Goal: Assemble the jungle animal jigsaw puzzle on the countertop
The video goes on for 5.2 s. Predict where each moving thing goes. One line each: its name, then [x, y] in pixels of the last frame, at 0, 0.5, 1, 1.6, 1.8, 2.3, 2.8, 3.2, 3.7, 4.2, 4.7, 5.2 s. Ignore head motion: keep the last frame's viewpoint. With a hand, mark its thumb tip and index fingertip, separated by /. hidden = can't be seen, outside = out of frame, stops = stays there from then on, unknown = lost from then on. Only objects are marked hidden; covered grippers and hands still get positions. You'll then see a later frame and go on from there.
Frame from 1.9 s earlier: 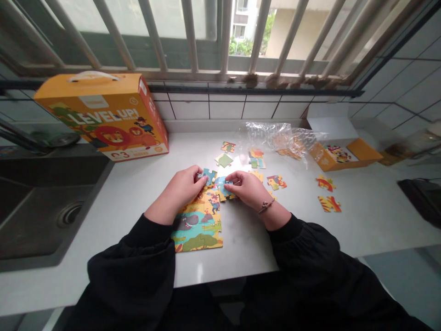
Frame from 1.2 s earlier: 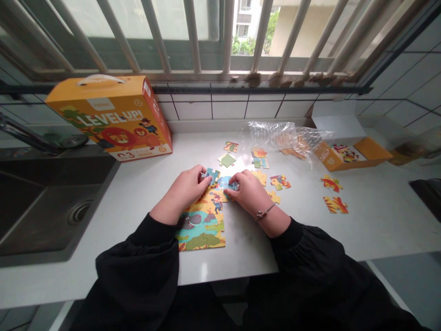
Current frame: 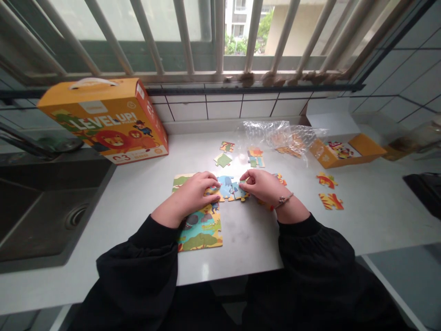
teal and green puzzle piece: [256, 162] [256, 162] [256, 162] [256, 162] [256, 162] [256, 162] [256, 162] [256, 162] [256, 162] [256, 162] [255, 160] [243, 159]
left hand: [220, 198]/[221, 191] [219, 197]/[221, 191] [218, 194]/[222, 190] [205, 182]/[205, 180] stops
right hand: [241, 186]/[242, 184] [235, 191]/[240, 185] [235, 191]/[236, 186] [280, 170]/[280, 174] [274, 171]/[281, 174] [270, 176]/[273, 170] [265, 187]/[267, 169] [266, 181]/[274, 177] [277, 173]/[286, 174] [272, 166]/[279, 165] [252, 165]/[261, 155] [241, 168]/[241, 161]

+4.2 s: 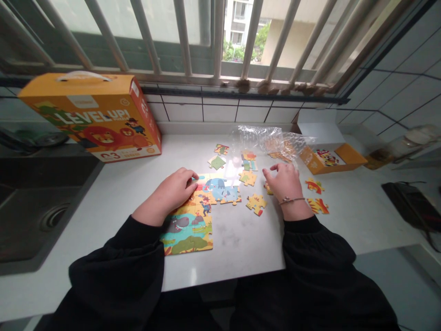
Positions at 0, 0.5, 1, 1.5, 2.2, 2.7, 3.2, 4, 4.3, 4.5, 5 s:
teal and green puzzle piece: [249, 165] [248, 164] [236, 163] [232, 164] [232, 163] [230, 175] [232, 177] stops
right hand: [264, 170]/[271, 170] [245, 169]/[254, 160] [234, 172]/[235, 165] [230, 165]/[240, 159] [233, 163]/[233, 156] [232, 174]/[230, 172] [228, 181]/[229, 177] [238, 172]/[238, 176] [246, 169]/[246, 174] [246, 169]/[246, 173] [237, 168]/[237, 170]

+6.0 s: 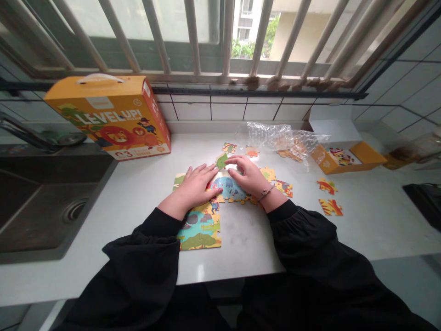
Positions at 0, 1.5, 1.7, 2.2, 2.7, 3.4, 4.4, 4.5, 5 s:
green treetop puzzle piece: [222, 161] [240, 169] [240, 172] stops
tree branch puzzle piece: [229, 148] [229, 148] [229, 148] [229, 148] [229, 148] [229, 148] [222, 157] [223, 158] [230, 158]
partly assembled jungle puzzle: [198, 219] [188, 212] stops
left hand: [221, 190]/[220, 171] [210, 196]/[212, 172] [211, 196]/[211, 173] unknown
right hand: [229, 170]/[224, 165] [241, 169]/[241, 162] [241, 171]/[244, 165] [237, 172]/[243, 170] [245, 163]/[248, 161] [228, 166]/[229, 157] [225, 165]/[227, 152] [226, 165]/[227, 151] [234, 159]/[235, 154]

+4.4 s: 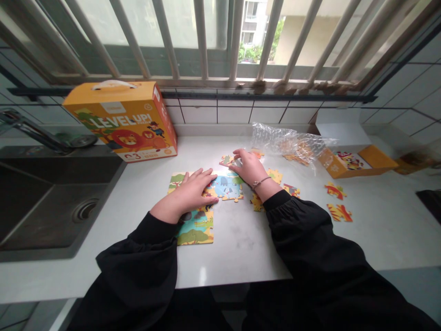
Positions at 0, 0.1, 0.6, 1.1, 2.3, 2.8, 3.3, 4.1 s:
tree branch puzzle piece: [228, 160] [229, 160] [236, 161] [249, 186] [251, 177] [248, 185] [248, 190] [248, 190]
right hand: [231, 167]/[233, 155] [232, 167]/[233, 154] [241, 162]/[241, 157] [252, 184]/[254, 180] [253, 177]/[251, 169] [250, 182]/[252, 177] [249, 189]/[254, 184] [251, 197]/[255, 190]

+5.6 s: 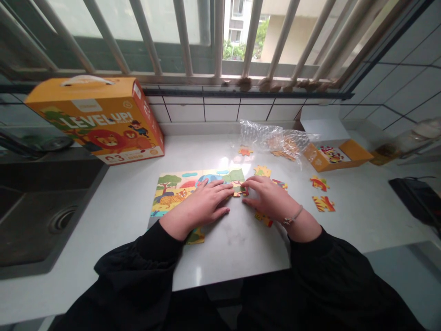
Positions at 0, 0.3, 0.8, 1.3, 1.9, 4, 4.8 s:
yellow puzzle piece with red corner: [263, 218] [263, 218] [263, 218] [263, 218] [263, 218] [243, 201] [246, 203]
left hand: [227, 210]/[236, 193] [227, 212]/[237, 194] [228, 213]/[237, 192] [231, 214]/[237, 195] [210, 207]/[214, 187] unknown
right hand: [245, 198]/[242, 191] [244, 195]/[240, 190] [244, 193]/[236, 188] [243, 192]/[231, 189] [274, 183]/[271, 180] [254, 211]/[242, 207] [253, 213]/[245, 195]

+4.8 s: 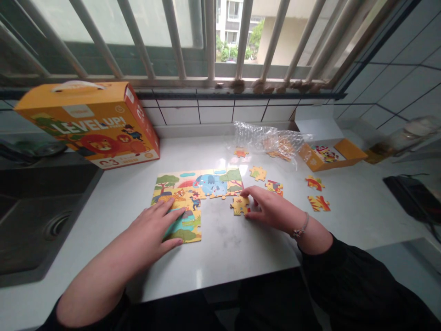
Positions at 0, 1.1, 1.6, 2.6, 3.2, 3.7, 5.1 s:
yellow puzzle piece with red corner: [240, 206] [237, 201] [214, 185] [201, 181] [202, 184] [203, 185] [198, 193]
orange and yellow puzzle piece: [240, 153] [240, 153] [240, 153] [244, 164] [252, 173] [239, 197] [200, 224]
left hand: [181, 238]/[185, 211] [228, 209]/[232, 188] [212, 185]/[208, 189] [201, 182]/[199, 182] [201, 184]/[201, 176] [203, 185]/[198, 179] [204, 187]/[196, 184]
right hand: [249, 215]/[241, 197] [243, 202]/[244, 200] [252, 183]/[252, 187] [241, 163]/[244, 158] [253, 180]/[257, 164] [243, 199]/[250, 193] [260, 191]/[262, 191]

